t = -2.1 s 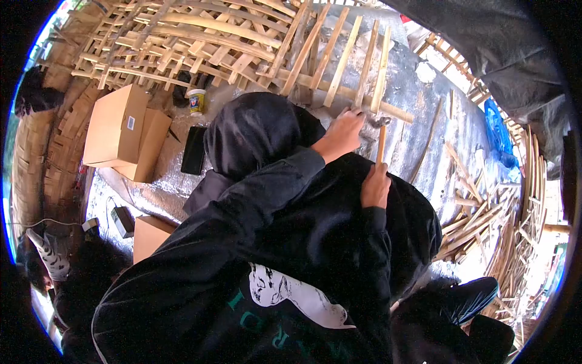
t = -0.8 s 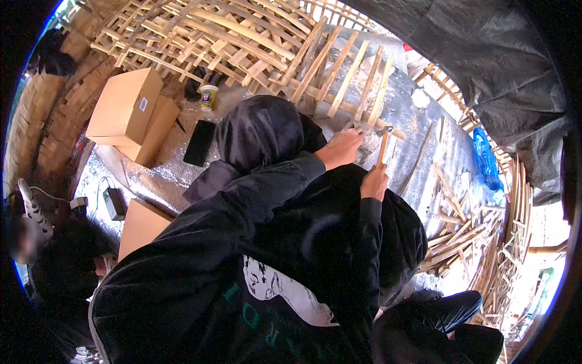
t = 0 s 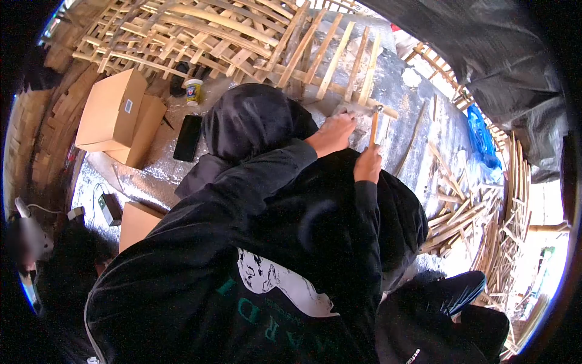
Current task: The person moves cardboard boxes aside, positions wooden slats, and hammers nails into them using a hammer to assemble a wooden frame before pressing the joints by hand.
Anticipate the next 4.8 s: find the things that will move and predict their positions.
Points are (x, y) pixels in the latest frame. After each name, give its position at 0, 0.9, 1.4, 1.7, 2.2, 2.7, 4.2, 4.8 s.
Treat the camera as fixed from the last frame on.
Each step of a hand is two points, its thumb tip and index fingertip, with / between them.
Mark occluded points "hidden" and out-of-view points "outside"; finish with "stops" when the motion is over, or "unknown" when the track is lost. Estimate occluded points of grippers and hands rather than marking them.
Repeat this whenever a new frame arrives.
left hand: (346, 135)/(350, 127) (354, 128)/(347, 123) (346, 121)/(350, 118) (366, 119)/(360, 122) (358, 120)/(358, 121) (354, 120)/(350, 121) (359, 112)/(360, 113) (359, 111)/(356, 111)

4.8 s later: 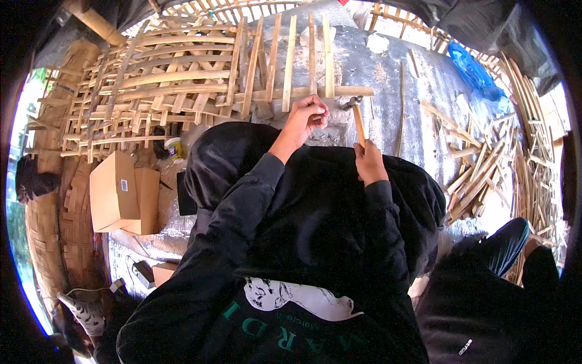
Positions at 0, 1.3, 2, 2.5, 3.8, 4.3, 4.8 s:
wooden-handled hammer: (358, 124) (378, 119) (385, 120) (372, 121) (348, 124) (347, 117) (328, 94)
left hand: (323, 109)/(319, 110) (336, 106)/(340, 94) (341, 101)/(342, 95) (326, 112)/(322, 103) (326, 109)/(322, 103) (289, 80)/(281, 68) (289, 70)/(271, 56)
right hand: (356, 144)/(361, 150) (373, 140)/(374, 148) (379, 139)/(381, 146) (370, 142)/(373, 148) (350, 144)/(355, 148) (349, 140)/(356, 145) (329, 121)/(335, 119)

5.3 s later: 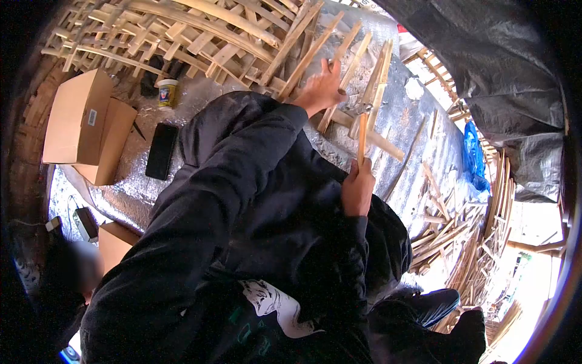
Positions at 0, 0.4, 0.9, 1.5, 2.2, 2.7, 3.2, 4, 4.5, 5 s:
wooden-handled hammer: (362, 136) (363, 151) (382, 150) (376, 155) (367, 159) stops
comb-shaped wooden slat frame: (343, 90) (346, 93) (349, 95) stops
left hand: (344, 95)/(335, 66) (347, 95)/(338, 67) (348, 97)/(342, 69) (349, 86)/(333, 70) (343, 82)/(340, 90) stops
right hand: (355, 161)/(359, 163) (356, 173)/(359, 174) (365, 175)/(369, 179) (363, 179)/(370, 179) (357, 182)/(363, 182) stops

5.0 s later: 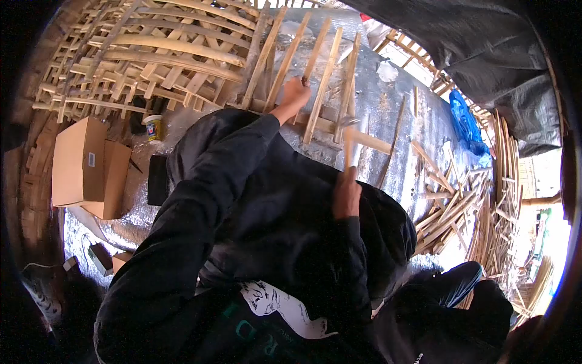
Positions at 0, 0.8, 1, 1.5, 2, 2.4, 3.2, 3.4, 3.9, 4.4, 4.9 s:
wooden-handled hammer: (348, 147) (353, 146) (363, 147) (373, 146) (375, 144) (357, 146) (361, 142) (339, 150) (347, 147) (351, 149) (350, 151)
comb-shaped wooden slat frame: (322, 93) (322, 91) (321, 91) (321, 91) (321, 91) (322, 89) (333, 79) (335, 81) (328, 92) (331, 93) (333, 95)
left hand: (309, 83)/(305, 87) (308, 82)/(305, 87) (307, 82)/(305, 86) (308, 82)/(305, 87) (307, 82)/(305, 88) (306, 81)/(304, 86) (335, 82)/(339, 86) (335, 84)/(338, 89) (328, 95)/(331, 97) (330, 97)/(331, 100) (323, 82)/(323, 66)
right hand: (342, 173)/(347, 174) (348, 170)/(350, 177) (354, 169)/(353, 174) (357, 167)/(361, 173) (358, 167)/(363, 171) (349, 169)/(354, 173) (353, 168)/(356, 173) (339, 172)/(345, 176) (342, 174)/(349, 176) stops

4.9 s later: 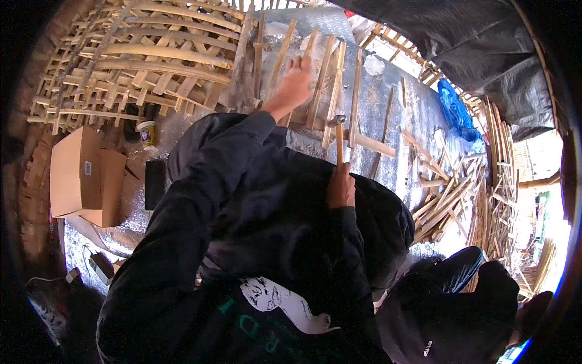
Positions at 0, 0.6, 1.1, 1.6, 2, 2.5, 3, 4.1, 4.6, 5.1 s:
wooden-handled hammer: (340, 144) (356, 134) (352, 133) (359, 131) (346, 139) (340, 142) stops
left hand: (309, 78)/(308, 62) (299, 90)/(299, 67) (299, 94)/(299, 71) (300, 92)/(299, 70) (302, 90)/(302, 66) (301, 89)/(300, 67) (301, 89)/(302, 66) (301, 90)/(300, 68) stops
right hand: (335, 167)/(342, 169) (347, 161)/(352, 163) (344, 159)/(352, 159) (350, 158)/(356, 161) (343, 166)/(349, 168) (338, 168)/(345, 169) stops

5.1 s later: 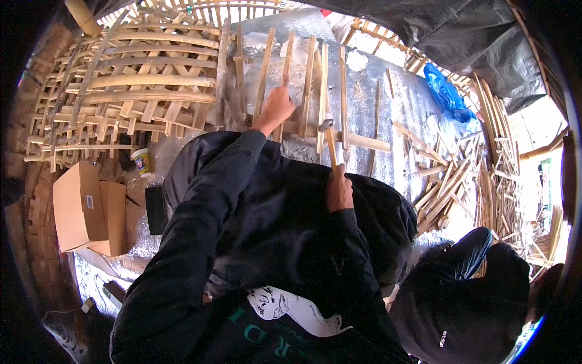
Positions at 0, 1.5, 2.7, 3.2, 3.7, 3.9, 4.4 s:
wooden-handled hammer: (331, 148) (344, 142) (333, 142) (331, 144) stops
comb-shaped wooden slat frame: (307, 94) (327, 93) (323, 88) stops
left hand: (289, 97)/(286, 78) (291, 81)/(292, 93) (285, 81)/(282, 92) (283, 82)/(281, 94) (284, 82)/(281, 91) (282, 83)/(279, 96) (284, 82)/(281, 91)
right hand: (332, 173)/(339, 171) (341, 165)/(347, 168) (332, 164)/(337, 165) (330, 166)/(336, 167) stops

